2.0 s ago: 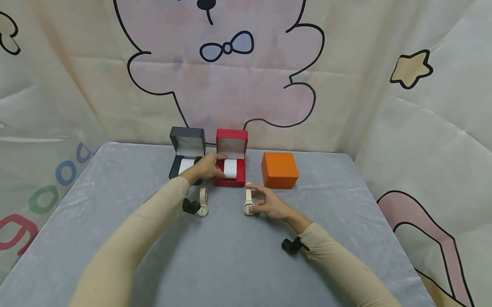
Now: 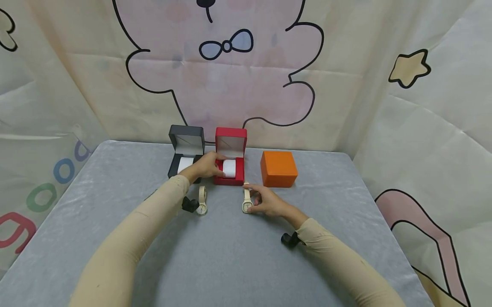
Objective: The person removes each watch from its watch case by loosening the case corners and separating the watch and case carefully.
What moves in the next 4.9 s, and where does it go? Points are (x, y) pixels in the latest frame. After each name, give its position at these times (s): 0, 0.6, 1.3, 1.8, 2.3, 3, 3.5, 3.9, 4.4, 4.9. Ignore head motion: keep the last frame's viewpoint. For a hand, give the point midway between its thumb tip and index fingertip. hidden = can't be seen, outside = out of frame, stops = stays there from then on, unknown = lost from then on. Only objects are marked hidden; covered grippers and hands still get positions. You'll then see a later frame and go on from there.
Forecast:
left hand: (229, 167) (229, 167) (230, 164) (237, 158) (256, 156) (276, 162) (281, 166) stops
right hand: (248, 200) (248, 200) (252, 195) (271, 181) (303, 162) (298, 174) (291, 172) (288, 173) stops

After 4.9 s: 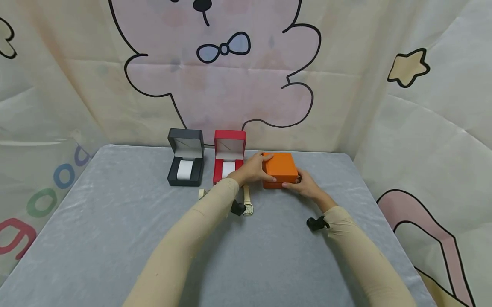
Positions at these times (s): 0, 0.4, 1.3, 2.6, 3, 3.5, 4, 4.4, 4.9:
left hand: (279, 167) (279, 166) (279, 161) (278, 150) (277, 147) (277, 145) (277, 146) (272, 141) (270, 140)

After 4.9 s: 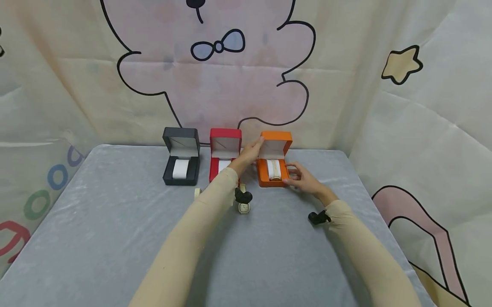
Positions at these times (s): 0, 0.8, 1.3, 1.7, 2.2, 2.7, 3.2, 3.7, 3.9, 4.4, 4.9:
left hand: (265, 138) (265, 148) (271, 157) (277, 163) (275, 166) (273, 168) (277, 168) (277, 167) (276, 162) stops

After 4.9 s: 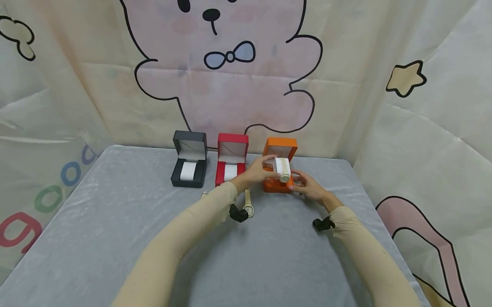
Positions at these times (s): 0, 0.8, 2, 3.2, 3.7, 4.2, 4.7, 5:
white watch cushion: (282, 169) (280, 170) (274, 171) (271, 179) (272, 184) stops
cream watch with round face: (284, 172) (282, 174) (276, 175) (273, 183) (275, 188) (277, 192) stops
left hand: (283, 165) (280, 166) (273, 166) (270, 175) (271, 181) stops
right hand: (294, 178) (293, 179) (293, 177) (283, 175) (273, 184) stops

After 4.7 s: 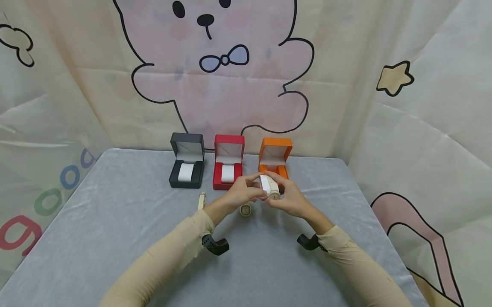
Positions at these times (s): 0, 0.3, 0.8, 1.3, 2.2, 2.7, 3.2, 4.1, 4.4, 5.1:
white watch cushion: (268, 186) (267, 185) (263, 187) (262, 187) (261, 187) (259, 187) (259, 187) (262, 179) (265, 174) (269, 171)
cream watch with round face: (274, 189) (275, 189) (274, 188) (273, 188) (274, 189) (273, 189) (276, 190) (283, 189) (287, 192) (290, 199)
left hand: (269, 183) (268, 183) (263, 183) (261, 182) (262, 184) (259, 183) (259, 183) (261, 174) (264, 170) (269, 169)
right hand: (268, 187) (268, 187) (267, 187) (270, 184) (271, 186) (272, 183) (277, 185) (285, 184) (290, 189) (292, 197)

